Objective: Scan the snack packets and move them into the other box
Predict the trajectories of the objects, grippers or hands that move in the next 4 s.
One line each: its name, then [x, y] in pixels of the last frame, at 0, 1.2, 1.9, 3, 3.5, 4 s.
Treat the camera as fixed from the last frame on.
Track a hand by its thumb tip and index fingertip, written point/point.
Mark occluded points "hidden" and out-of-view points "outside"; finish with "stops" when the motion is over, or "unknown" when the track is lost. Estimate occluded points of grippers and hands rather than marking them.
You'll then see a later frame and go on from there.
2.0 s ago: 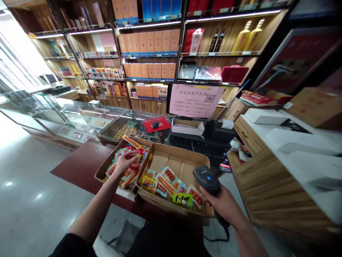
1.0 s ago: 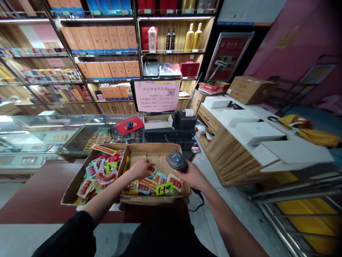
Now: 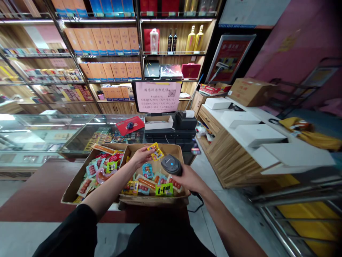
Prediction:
black barcode scanner: [172, 165] [171, 164] [173, 167] [177, 172] stops
white and yellow mini sausage packet: [156, 151] [92, 164] [97, 171] stops
blue cartoon snack packet: [148, 171] [148, 171] [148, 171] [159, 157] [162, 156] [157, 157]
left hand: [156, 150]/[154, 148] [92, 164]/[91, 163] [148, 163]/[146, 159] [160, 154]/[158, 151] [163, 151]/[161, 149] [158, 152]/[155, 149]
right hand: [172, 175]/[168, 168] [170, 173]/[169, 167] [171, 177]/[169, 169] [175, 183]/[172, 172] stops

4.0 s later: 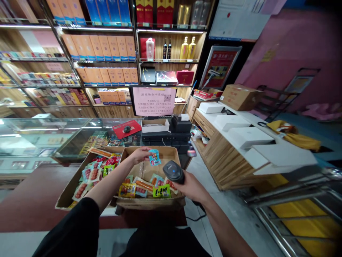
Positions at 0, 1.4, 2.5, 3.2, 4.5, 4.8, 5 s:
black barcode scanner: [174, 172] [177, 161] [177, 164] [176, 164] [171, 162] [175, 163] [176, 164]
blue cartoon snack packet: [154, 157] [88, 183] stops
white and yellow mini sausage packet: [172, 186] [172, 186] [160, 156] [159, 155] hidden hidden hidden
left hand: [155, 154]/[152, 151] [169, 174]/[165, 169] [161, 158]/[159, 156] [160, 158]/[159, 155] [124, 161]/[124, 162] [152, 169]/[151, 167] [159, 183]/[166, 182]
right hand: [172, 182]/[169, 172] [174, 170]/[173, 162] [176, 175]/[174, 167] [175, 174]/[173, 167] [169, 170]/[169, 165] [173, 172]/[171, 165] [174, 172]/[173, 166]

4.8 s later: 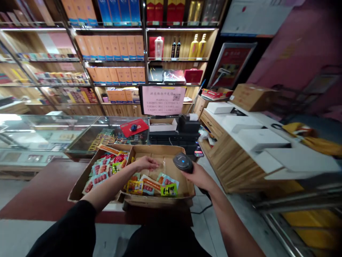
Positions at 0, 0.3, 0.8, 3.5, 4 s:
black barcode scanner: [183, 163] [185, 163] [183, 165] [180, 155] [182, 158]
left hand: [160, 168]/[159, 166] [167, 182]/[173, 181] [166, 185]/[173, 183] [129, 155]/[128, 156] [176, 182]/[173, 177]
right hand: [181, 172]/[180, 165] [183, 172]/[181, 166] [181, 173]/[180, 166] [179, 163]/[177, 158] [182, 166]/[180, 161]

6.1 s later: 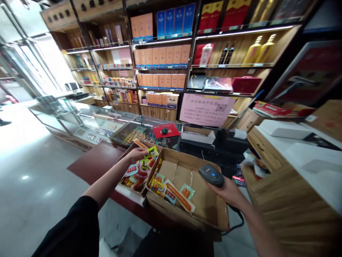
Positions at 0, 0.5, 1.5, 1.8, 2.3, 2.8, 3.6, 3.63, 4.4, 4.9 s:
black barcode scanner: [212, 175] [214, 179] [219, 189] [219, 188] [217, 187] [217, 189] [218, 182] [218, 182] [218, 183] [224, 192]
lime green snack packet: [186, 192] [186, 192] [190, 188] [193, 177] [197, 169] [200, 168] [167, 155] [163, 154] hidden hidden
long sausage packet with yellow back: [180, 196] [180, 196] [180, 196] [180, 196] [180, 196] [180, 196] [180, 196] [180, 196] [180, 196] [189, 187]
left hand: [151, 153]/[147, 153] [155, 157]/[152, 154] [189, 196]/[189, 188] [198, 177]/[196, 174] [197, 175]/[198, 167] [200, 171]/[196, 166] [166, 157]/[164, 155] [163, 156]/[160, 154] [171, 160]/[168, 160] [190, 197]/[190, 190]

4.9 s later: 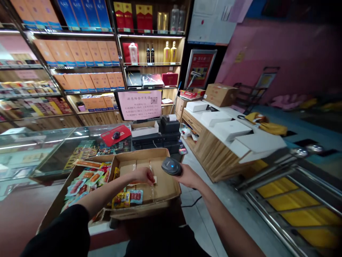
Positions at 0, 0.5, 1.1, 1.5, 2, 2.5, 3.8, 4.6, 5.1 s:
black barcode scanner: [172, 167] [171, 167] [169, 162] [170, 162] [170, 163] [164, 159] [173, 164] stops
long sausage packet with yellow back: [145, 180] [144, 168] [142, 153] [143, 153] [140, 154] [70, 170] [67, 205] stops
light blue mini sausage packet: [135, 196] [135, 196] [135, 196] [135, 196] [135, 196] [135, 196] [135, 196] [152, 159] [153, 157]
right hand: [171, 176]/[168, 169] [171, 176]/[167, 167] [170, 170]/[166, 163] [168, 171]/[166, 162] [169, 172]/[166, 164] [163, 167]/[163, 164] [172, 173]/[170, 166] stops

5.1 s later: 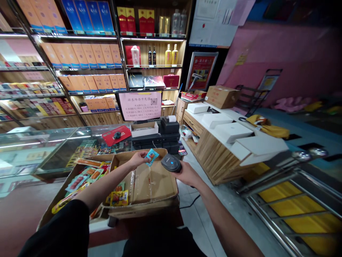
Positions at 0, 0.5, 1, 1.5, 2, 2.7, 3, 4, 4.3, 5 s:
black barcode scanner: [172, 163] [171, 163] [169, 161] [164, 162] [159, 157] [167, 160] [174, 163] [176, 171] [175, 172] [171, 171]
light blue mini sausage packet: [152, 156] [149, 153] [149, 154] [142, 156] [86, 166] hidden hidden hidden hidden hidden
lime green snack packet: [120, 187] [120, 187] [120, 187] [120, 187] [120, 187] [120, 187] [120, 187] [154, 161] [156, 158] [153, 157]
left hand: [153, 161]/[151, 156] [152, 153]/[146, 152] [152, 156]/[145, 153] [144, 156]/[138, 155] [86, 163]/[86, 166] [129, 180]/[128, 175] [135, 181]/[130, 178] [155, 165]/[153, 155] [155, 156]/[151, 154] [152, 156]/[149, 155]
right hand: [171, 173]/[169, 165] [170, 172]/[168, 166] [169, 171]/[166, 164] [164, 170]/[161, 164] [158, 165]/[159, 163] [166, 168]/[163, 162] [172, 172]/[170, 167] [174, 181]/[173, 173] [174, 181]/[172, 173] [170, 181]/[169, 174]

